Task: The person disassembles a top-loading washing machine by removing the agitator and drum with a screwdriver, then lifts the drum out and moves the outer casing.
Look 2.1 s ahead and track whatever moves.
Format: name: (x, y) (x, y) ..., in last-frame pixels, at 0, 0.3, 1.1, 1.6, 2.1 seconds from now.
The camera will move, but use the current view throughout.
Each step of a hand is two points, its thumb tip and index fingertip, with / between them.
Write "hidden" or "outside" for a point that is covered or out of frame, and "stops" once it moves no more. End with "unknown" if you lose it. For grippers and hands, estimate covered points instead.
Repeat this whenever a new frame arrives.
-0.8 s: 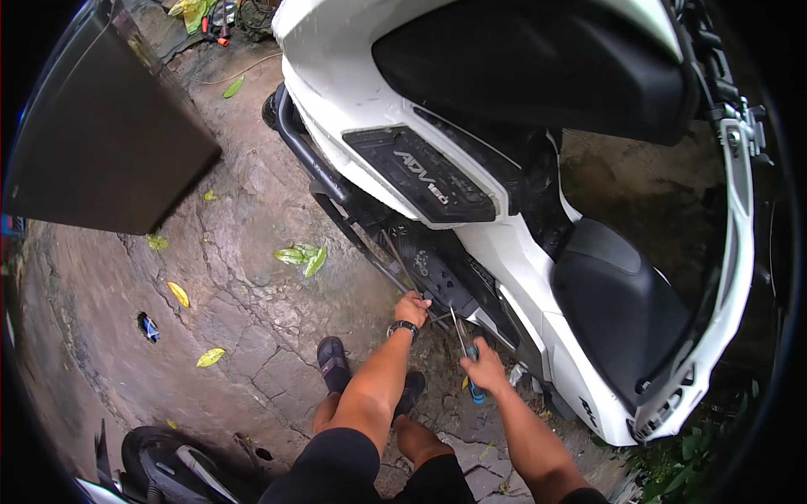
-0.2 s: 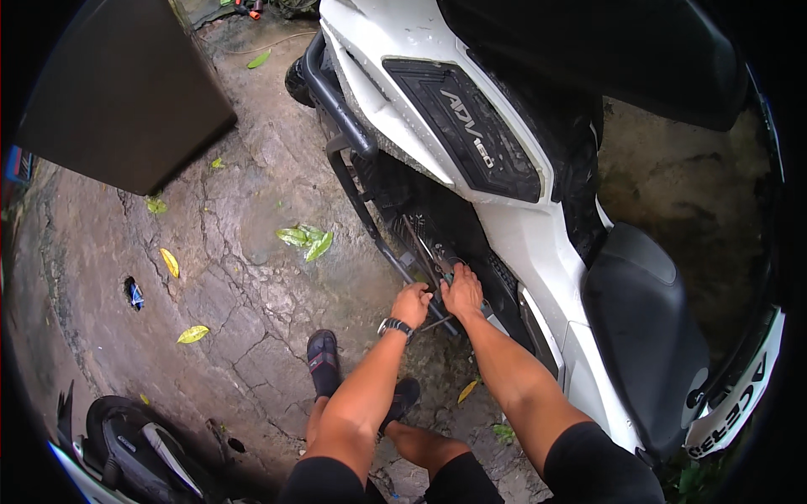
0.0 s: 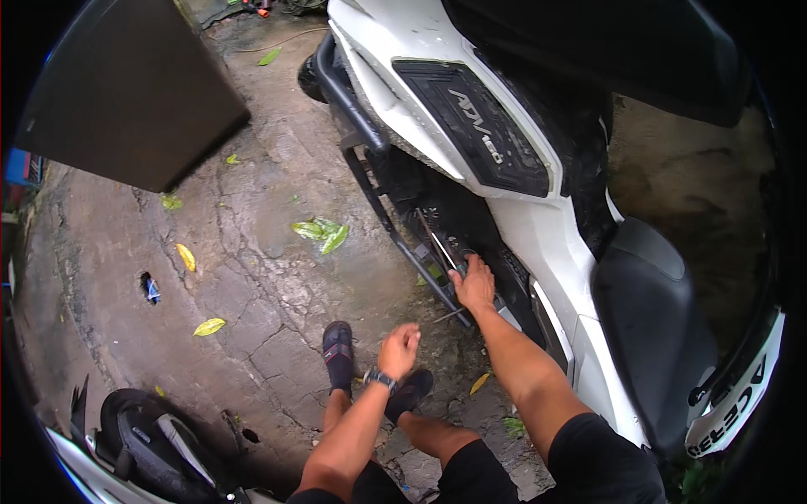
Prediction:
left hand: (418, 335)/(416, 329) (367, 408)/(364, 403) (258, 482)/(262, 482) unknown
right hand: (454, 273)/(470, 258) (448, 282)/(472, 256) (422, 389)/(433, 386) (294, 349)/(319, 346) (180, 158)/(199, 158)

